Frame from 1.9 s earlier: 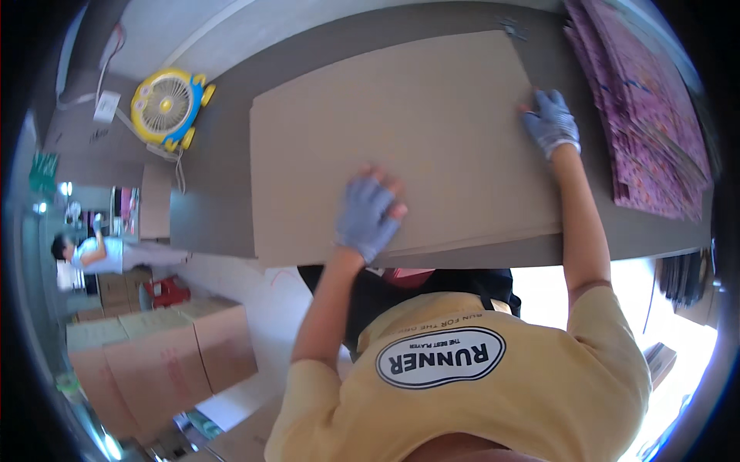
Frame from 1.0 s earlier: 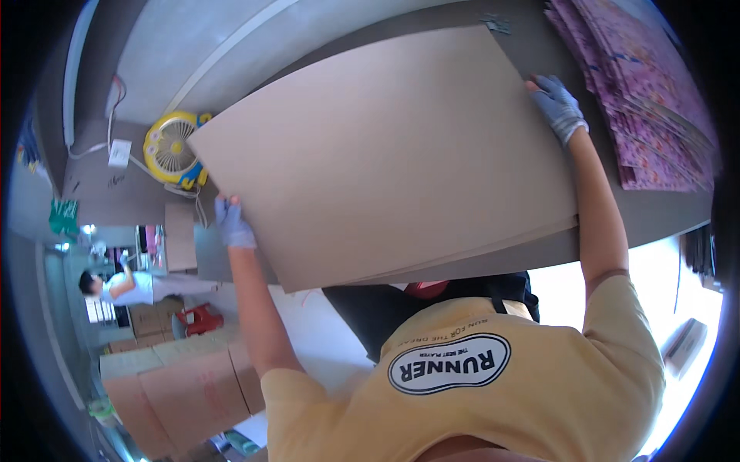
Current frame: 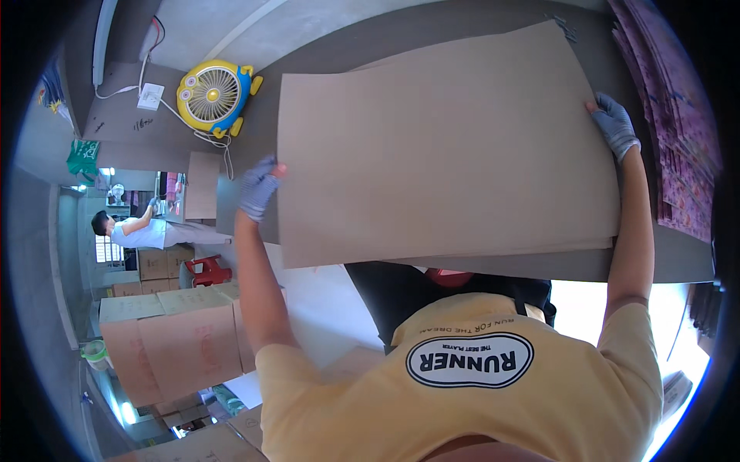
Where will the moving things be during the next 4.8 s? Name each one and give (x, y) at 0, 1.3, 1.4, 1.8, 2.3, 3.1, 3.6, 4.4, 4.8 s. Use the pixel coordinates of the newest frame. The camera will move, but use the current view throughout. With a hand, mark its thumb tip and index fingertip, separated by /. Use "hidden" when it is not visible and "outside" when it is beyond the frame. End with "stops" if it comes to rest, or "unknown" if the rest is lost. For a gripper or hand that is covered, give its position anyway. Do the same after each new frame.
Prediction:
pink floral shirt-print paper sheet with brown back: (445, 150) (475, 145) (478, 147) (501, 151) (482, 142) (453, 174) (448, 162) (496, 165) (464, 174)
left hand: (282, 172)/(280, 167) (415, 81)/(397, 79) (417, 87)/(393, 80) (429, 89)/(399, 77) (440, 93)/(412, 77) (442, 244)/(431, 212) (443, 251)/(433, 225) (426, 103)/(408, 88) (417, 97)/(399, 81)
right hand: (584, 104)/(585, 97) (589, 107)/(591, 99) (589, 105)/(588, 99) (604, 99)/(605, 98) (529, 58)/(524, 27) (342, 105)/(331, 82) (358, 279)/(337, 258) (626, 100)/(615, 84) (471, 185)/(457, 137)

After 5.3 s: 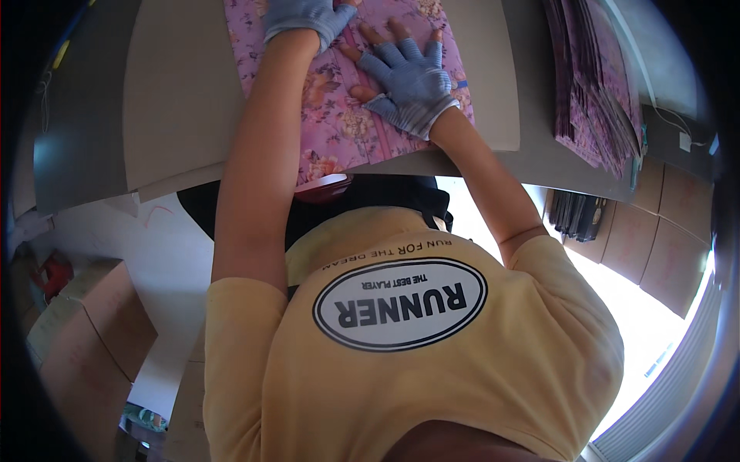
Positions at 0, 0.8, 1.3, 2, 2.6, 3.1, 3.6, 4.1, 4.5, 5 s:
pink floral shirt-print paper sheet with brown back: (347, 69) (336, 44) (335, 57) (354, 55) (346, 52) (564, 20) (601, 41) stops
pink floral shirt-print paper sheet with brown back: hidden (180, 76) (180, 76) (180, 76) (180, 76) (180, 76) (180, 76) (341, 33) (355, 28) (329, 55)
left hand: outside (347, 12)/outside (344, 23)/outside (360, 14)/outside (346, 10)/outside (310, 35)/outside (377, 139)/(371, 99) (354, 129)/(362, 115) (201, 123)/(193, 102) (148, 80)/(130, 80)
right hand: (352, 90)/(346, 46) (357, 101)/(349, 52) outside (434, 130)/(442, 87) (460, 127)/(451, 109) (622, 138)/(630, 126) (574, 94)/(586, 87) (510, 19)/(492, 30) (503, 36)/(497, 24) (498, 26)/(490, 18)

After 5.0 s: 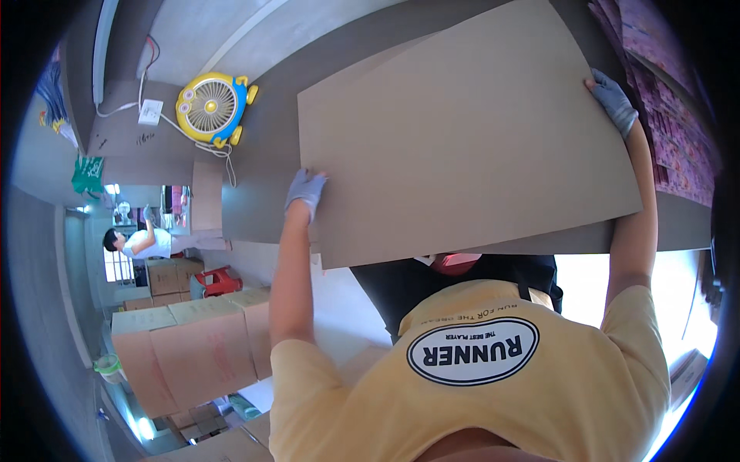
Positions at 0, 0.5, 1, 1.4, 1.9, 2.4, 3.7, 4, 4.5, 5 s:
pink floral shirt-print paper sheet with brown back: (468, 144) (477, 136) (480, 132) (482, 133) (478, 140) (475, 142) (466, 144) (468, 144) (453, 146) (461, 156)
left hand: (322, 168)/(308, 165) (353, 90)/(340, 85) (413, 89)/(399, 82) (425, 86)/(405, 73) (435, 81)/(418, 64) (433, 86)/(425, 65) (438, 90)/(426, 67) (442, 90)/(430, 67) (429, 96)/(422, 75) (444, 175)/(438, 148)
right hand: (585, 79)/(578, 72) (581, 78)/(576, 73) (588, 84)/(582, 81) (608, 69)/(596, 62) (467, 63)/(457, 36) (436, 123)/(429, 86) (504, 216)/(506, 173) (505, 254)/(509, 218) (502, 250)/(505, 212) (505, 219)/(511, 183)

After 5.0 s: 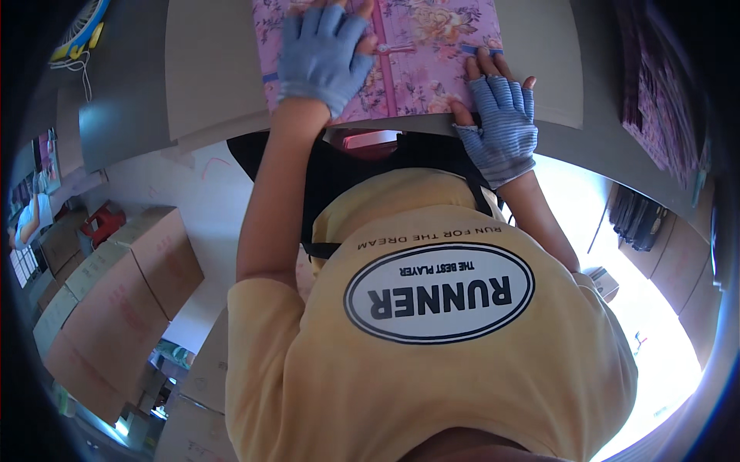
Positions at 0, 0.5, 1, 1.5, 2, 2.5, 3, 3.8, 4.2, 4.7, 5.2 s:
pink floral shirt-print paper sheet with brown back: (379, 23) (370, 4) (379, 12) (390, 14) (384, 17) (384, 17) (385, 17) (384, 22) (383, 18) (381, 5) outside
left hand: (370, 36)/(365, 2) (254, 33)/(250, 32) outside outside outside (362, 3)/outside (369, 64)/(375, 26) (382, 99)/(379, 22) (380, 98)/(391, 22) (383, 99)/(392, 22) (380, 104)/(388, 25)
right hand: (453, 100)/(468, 59) (386, 111)/(373, 63) (385, 86)/(360, 69) (390, 96)/(368, 91) (394, 100)/(371, 95) (389, 97)/(369, 93) (399, 98)/(382, 91) (421, 122)/(403, 96) (420, 118)/(405, 95) (424, 113)/(411, 94) (413, 99)/(410, 83)

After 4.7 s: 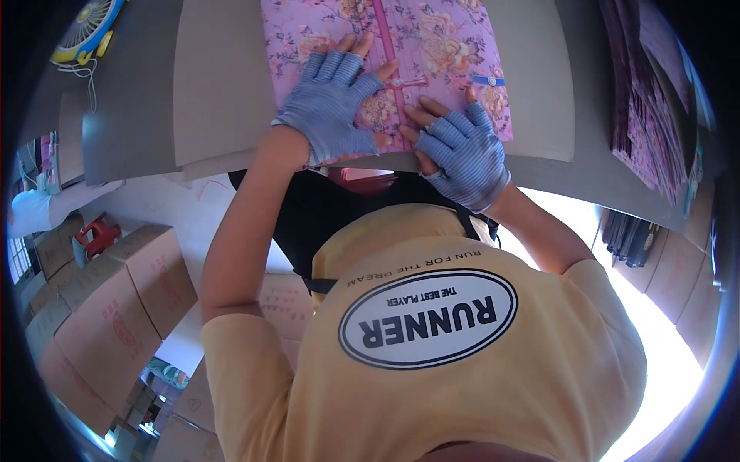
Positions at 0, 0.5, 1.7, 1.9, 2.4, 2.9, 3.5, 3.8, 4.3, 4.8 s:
pink floral shirt-print paper sheet with brown back: (386, 44) (379, 23) (372, 19) (373, 16) (382, 31) (376, 31) (387, 43) (389, 34) (372, 24) (375, 11)
left hand: (385, 136)/(396, 61) (382, 142)/(391, 64) (383, 155)/(393, 75) (383, 148)/(393, 69) (376, 142)/(394, 64) (381, 133)/(393, 59) (385, 132)/(402, 61) (368, 117)/(386, 59) (384, 144)/(397, 68) (392, 153)/(397, 78)
right hand: (424, 151)/(412, 133) (414, 138)/(412, 123) outside outside outside (434, 127)/(403, 89) (414, 183)/(398, 162) (333, 126)/(346, 72) (461, 90)/(457, 56) outside

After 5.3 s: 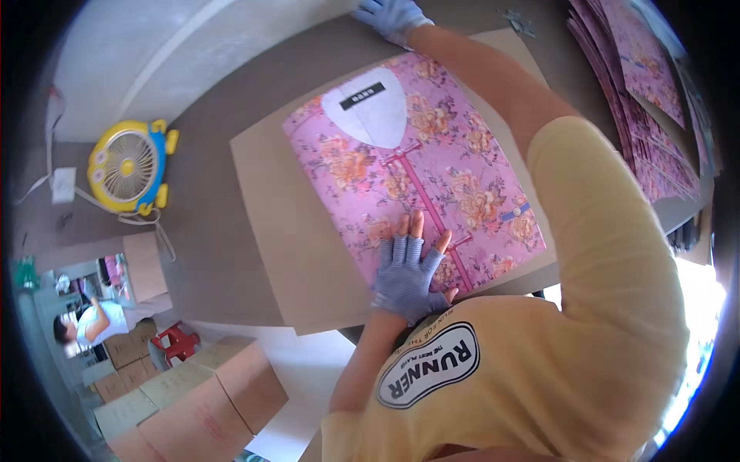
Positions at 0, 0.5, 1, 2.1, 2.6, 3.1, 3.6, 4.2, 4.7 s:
pink floral shirt-print paper sheet with brown back: (410, 179) (417, 192) (428, 203) (415, 186) (416, 172) (425, 189) (425, 187) (433, 209) (431, 209)
left hand: (454, 290)/(447, 231) (446, 283)/(443, 224) (441, 272)/(443, 218) (456, 288)/(448, 230) (452, 277)/(446, 221) (356, 151)/(337, 139) (354, 125)/(331, 109) (360, 123)/(345, 113) (327, 206)/(329, 185)
right hand: (374, 20)/(359, 11) (391, 112)/(372, 93) (475, 237)/(444, 216) (376, 45)/(362, 19) (409, 17)/outside (501, 226)/(493, 190) (501, 229)/(485, 195) (451, 239)/(440, 202) (457, 235)/(444, 198)

